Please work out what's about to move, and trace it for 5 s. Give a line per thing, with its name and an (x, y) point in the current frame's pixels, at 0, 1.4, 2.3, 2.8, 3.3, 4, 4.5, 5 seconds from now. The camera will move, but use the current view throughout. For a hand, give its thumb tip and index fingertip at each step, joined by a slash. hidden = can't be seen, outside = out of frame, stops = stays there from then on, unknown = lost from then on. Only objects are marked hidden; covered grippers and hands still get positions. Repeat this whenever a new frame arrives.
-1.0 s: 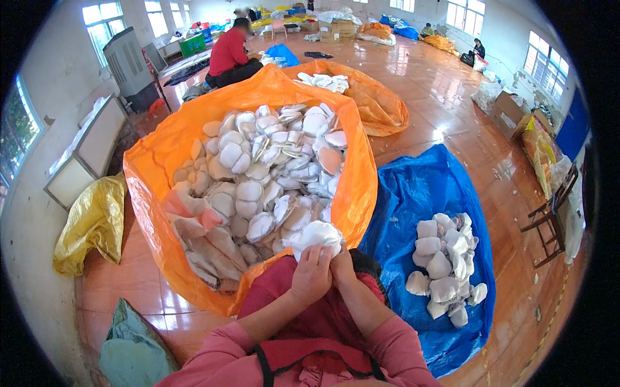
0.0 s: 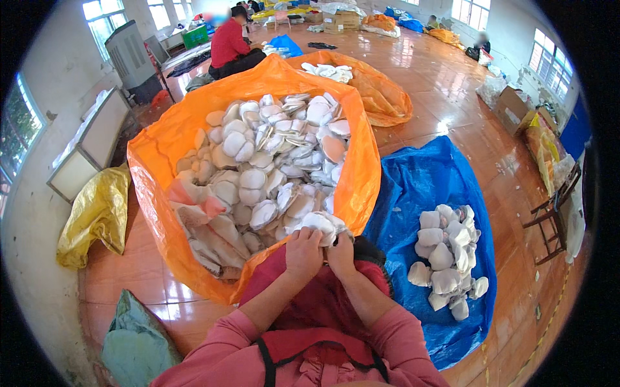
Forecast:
white fabric pad bundle: (323, 226) (311, 251) (311, 252) (325, 233) (296, 254) (303, 293) (308, 317) (298, 318)
left hand: (319, 245)/(320, 237) (303, 266)/(308, 260) (305, 271)/(304, 264) (325, 262)/(322, 254) (296, 257)/(292, 250) (292, 280)/(302, 279) (304, 305)/(315, 308) (296, 294)/(309, 303)
right hand: (322, 240)/(329, 233) (315, 250)/(320, 247) (311, 256)/(322, 253) (318, 248)/(324, 244) (333, 242)/(330, 233) (321, 277)/(318, 264) (316, 314)/(306, 293) (312, 323)/(302, 298)

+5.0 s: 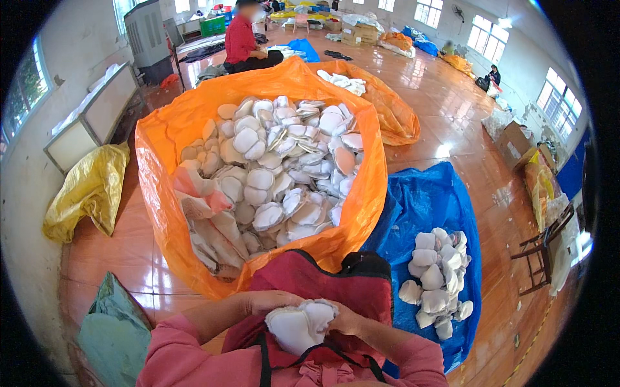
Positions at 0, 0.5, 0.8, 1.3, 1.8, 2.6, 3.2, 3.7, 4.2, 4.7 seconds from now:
white fabric pad bundle: (300, 325) (289, 333) (290, 334) (283, 332) (290, 331) (290, 284) (296, 281) (303, 284) (317, 282) (295, 296)
left hand: (303, 301)/(313, 311) (302, 329)/(306, 326) (295, 337)/(301, 329) (291, 333)/(301, 323) (292, 321)/(298, 312) (288, 276)/(295, 263) (291, 271)/(298, 259) (300, 276)/(309, 265) (308, 281)/(317, 273) (286, 295)/(302, 277)
right hand: (314, 331)/(304, 305) (300, 333)/(295, 321) (311, 333)/(304, 327) (299, 328)/(299, 319) (301, 315)/(307, 309) (297, 269)/(301, 264) (301, 271)/(301, 257) (310, 269)/(314, 262) (327, 276)/(317, 263) (311, 298)/(303, 278)

